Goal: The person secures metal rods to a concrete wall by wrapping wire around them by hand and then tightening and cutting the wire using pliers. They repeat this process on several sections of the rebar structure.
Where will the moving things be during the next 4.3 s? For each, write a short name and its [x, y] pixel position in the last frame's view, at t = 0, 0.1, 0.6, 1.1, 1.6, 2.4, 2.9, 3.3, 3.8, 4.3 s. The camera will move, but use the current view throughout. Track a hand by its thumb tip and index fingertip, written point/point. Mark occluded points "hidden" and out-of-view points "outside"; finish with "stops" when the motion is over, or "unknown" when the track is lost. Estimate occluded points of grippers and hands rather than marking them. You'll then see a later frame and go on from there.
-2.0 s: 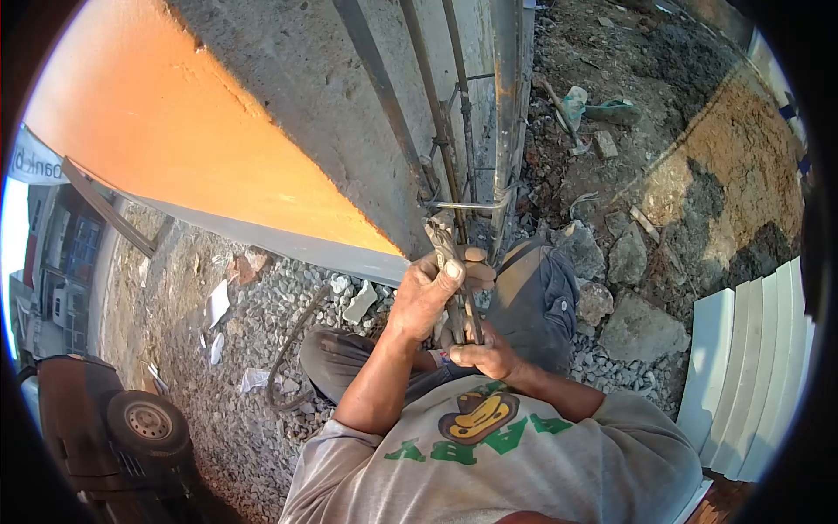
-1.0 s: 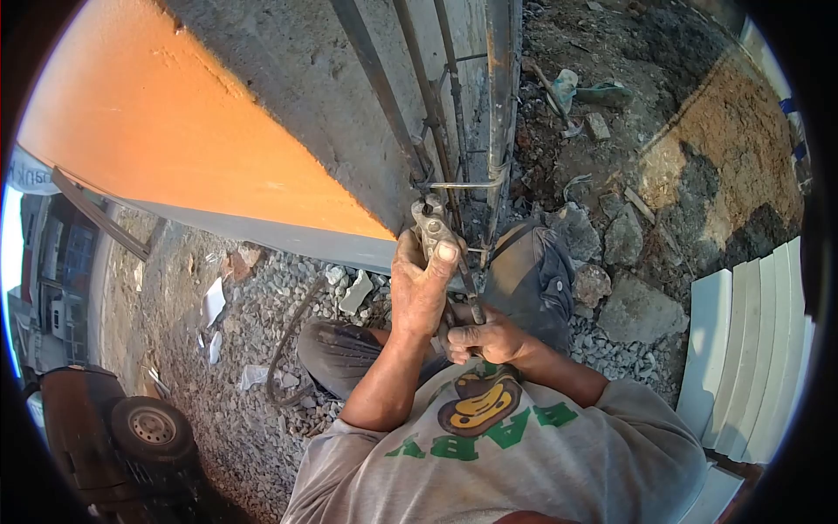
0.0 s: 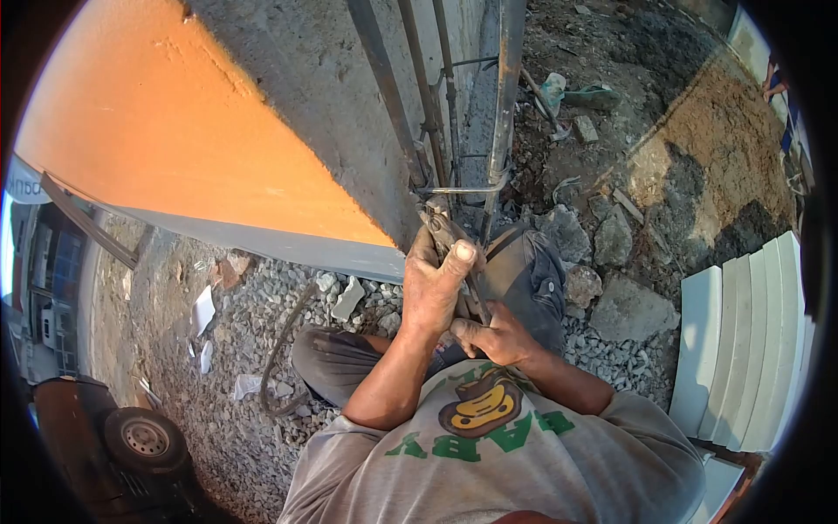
long-handled steel pincer pliers: [457, 259] [459, 259] [467, 266] [473, 269] [470, 259] [467, 263] [464, 260] [471, 273] [471, 258] [448, 292]
left hand: [468, 247]/[461, 235] [468, 235]/[469, 226] [435, 247]/[470, 218] [394, 236]/[466, 229] [440, 252]/[482, 229] [406, 231]/[476, 222] [444, 218]/[468, 229] [447, 232]/[483, 228] [464, 210]/[479, 246] [445, 269]/[471, 248]
right hand: [454, 327]/[461, 329] [461, 330]/[468, 340] [484, 317]/[485, 284] [507, 323]/[511, 270] [514, 308]/[521, 290] [514, 322]/[519, 299] [484, 322]/[502, 307] [487, 324]/[490, 340] [505, 316]/[524, 282] [483, 334]/[468, 366]

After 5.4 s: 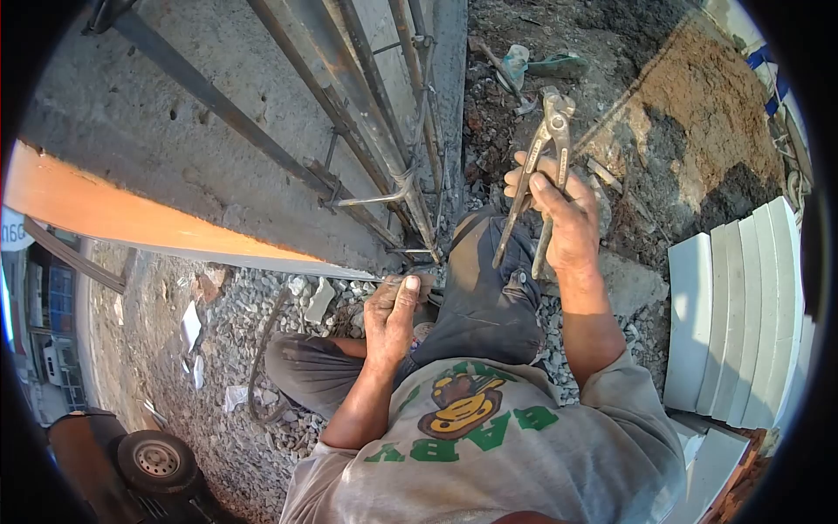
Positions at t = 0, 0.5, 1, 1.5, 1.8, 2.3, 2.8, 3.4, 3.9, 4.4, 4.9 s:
long-handled steel pincer pliers: [543, 177] [476, 71] [389, 126] stops
thin metal tie wire: hidden hidden [439, 296] [441, 296] [431, 260] [435, 275] [432, 264] [403, 266] [402, 276] [398, 276] [404, 271]
left hand: [411, 280]/[426, 282] [420, 297]/[438, 296] [400, 275]/[429, 274] [398, 267]/[392, 265] [389, 248]/[400, 243] [391, 249]/[396, 234] [384, 262]/[394, 252] [394, 273]/[397, 270] [401, 292]/[404, 279] [403, 299]/[401, 285] [426, 267]/[433, 264]
right hand: [540, 176]/[523, 158] [431, 5]/outside [445, 304]/[447, 293] [454, 308]/[445, 303] [444, 279]/[441, 268] [448, 294]/[442, 295] [435, 282]/[429, 274] [419, 260]/[413, 250] [409, 266]/[406, 256] [415, 281]/[408, 251] [410, 300]/[401, 270]

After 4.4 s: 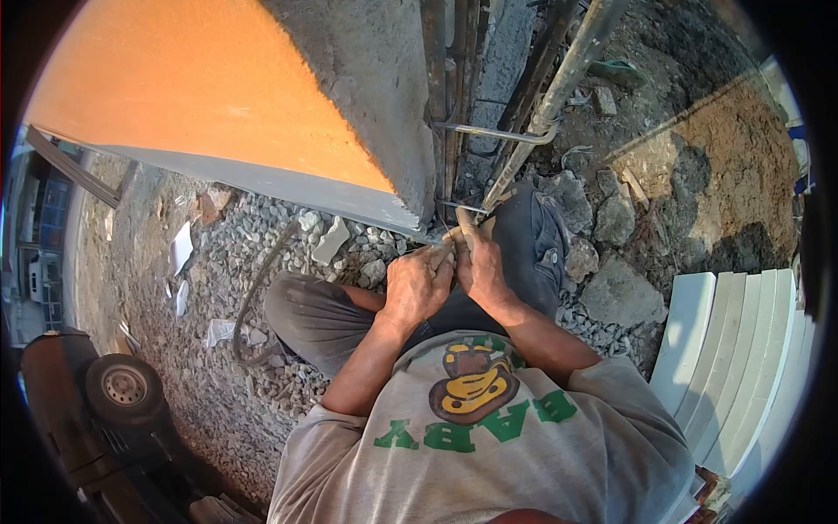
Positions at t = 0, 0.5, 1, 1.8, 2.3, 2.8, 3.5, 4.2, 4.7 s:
thin metal tie wire: [444, 232] [452, 227] [449, 238] [447, 214] [446, 210] [452, 206] stops
left hand: [447, 258]/[445, 242] [482, 228]/[486, 227] [442, 221]/[450, 217] [437, 210]/[445, 218] [451, 208]/[459, 207] [453, 202]/[464, 213] [460, 217]/[455, 218] [456, 192]/[462, 226] [453, 200]/[462, 218]
right hand: [458, 241]/[459, 208] [448, 260]/[446, 226] [469, 277]/[457, 246] [455, 227]/[458, 215] [446, 240]/[461, 201] [458, 232]/[467, 191] [448, 218]/[464, 188] [503, 226]/[505, 203] [487, 213]/[469, 176]

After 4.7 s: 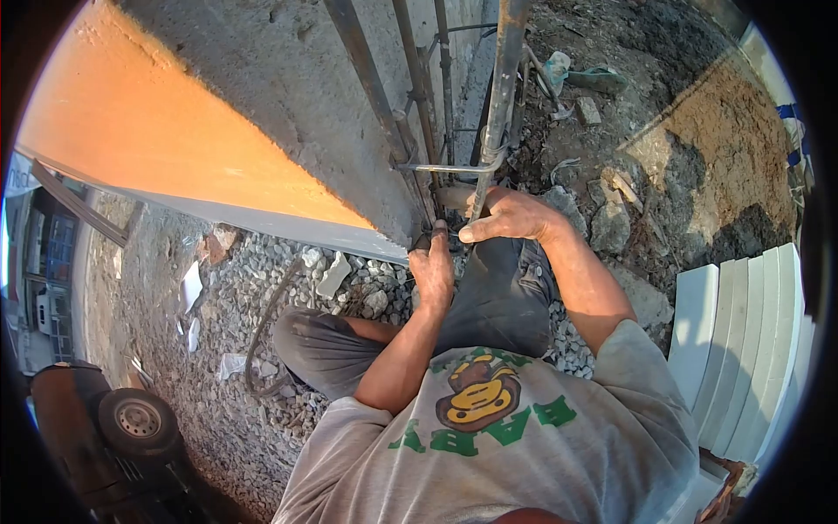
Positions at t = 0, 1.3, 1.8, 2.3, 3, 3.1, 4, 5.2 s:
long-handled steel pincer pliers: [494, 92] [494, 92] [494, 92] [494, 92] [547, 81] [566, 54] [496, 305] [446, 300]
thin metal tie wire: [439, 232] [425, 239] [427, 242] [429, 241] [434, 248] [436, 251] [429, 248] [424, 247]
left hand: [440, 228]/[451, 245] [407, 222]/[453, 235] [418, 238]/[447, 236] [422, 241]/[444, 239] [429, 241]/[432, 243] [429, 238]/[430, 242] [421, 238]/[431, 247] [416, 252]/[425, 251]
right hand: [467, 238]/[451, 204] [459, 246]/[427, 208] [450, 236]/[429, 205] [468, 226]/[471, 198] [524, 100]/[525, 100] [549, 55]/[542, 58] [497, 325]/[494, 303] [445, 314]/[447, 288]

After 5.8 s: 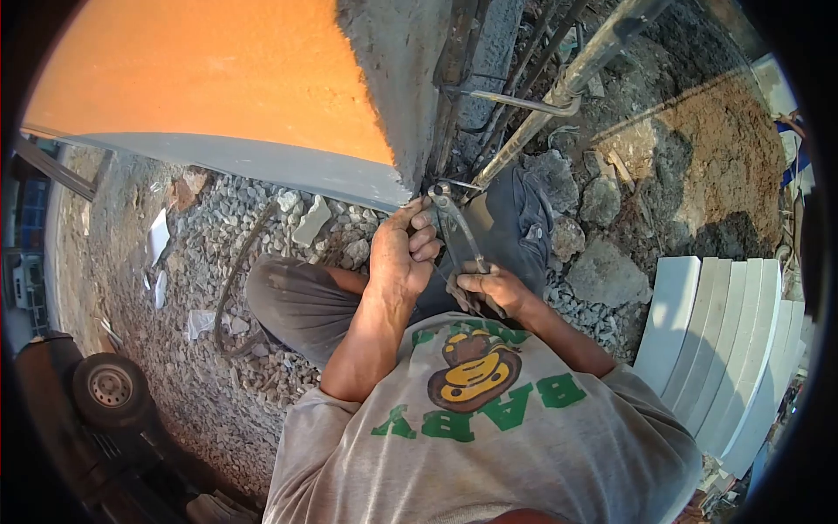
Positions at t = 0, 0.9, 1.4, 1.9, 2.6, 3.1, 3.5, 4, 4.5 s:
long-handled steel pincer pliers: [462, 246] [453, 253] [460, 262] [464, 259] [447, 259] [446, 250] [479, 244] [464, 256] [466, 248]
left hand: [414, 202]/[427, 198] [463, 215]/[461, 216] [469, 221]/[458, 218] [476, 234]/[453, 221] [460, 221]/[464, 228] [469, 216]/[452, 221] [475, 220]/[483, 223] [459, 203]/[471, 228] [469, 209]/[472, 217]
right hand: [460, 279]/[452, 290] [429, 292]/[418, 276] [457, 303]/[437, 284] [464, 278]/[445, 294] [455, 282]/[432, 304] [425, 301]/[426, 302] [498, 289]/[496, 294] [474, 299]/[468, 310] [464, 295]/[467, 306]

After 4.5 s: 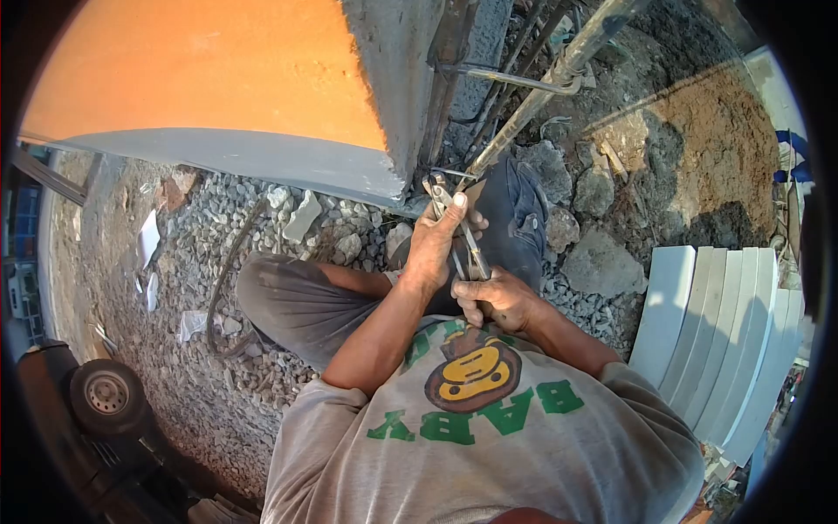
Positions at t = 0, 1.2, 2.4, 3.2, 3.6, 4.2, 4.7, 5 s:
long-handled steel pincer pliers: [461, 238] [460, 240] [457, 248] [456, 243] [460, 250] [452, 244] [455, 259] [478, 252]
left hand: [464, 198]/[466, 207] [460, 198]/[466, 208] [443, 186]/[461, 206] [448, 193]/[460, 207] [456, 184]/[460, 212] [471, 190]/[466, 214] [444, 188]/[460, 210] [459, 179]/[470, 206]
right hand: [460, 287]/[463, 298] [462, 284]/[458, 299] [463, 274]/[444, 297] [452, 282]/[456, 289] [465, 277]/[456, 300] [453, 285]/[468, 277] [468, 282]/[447, 299] [501, 293]/[484, 294]

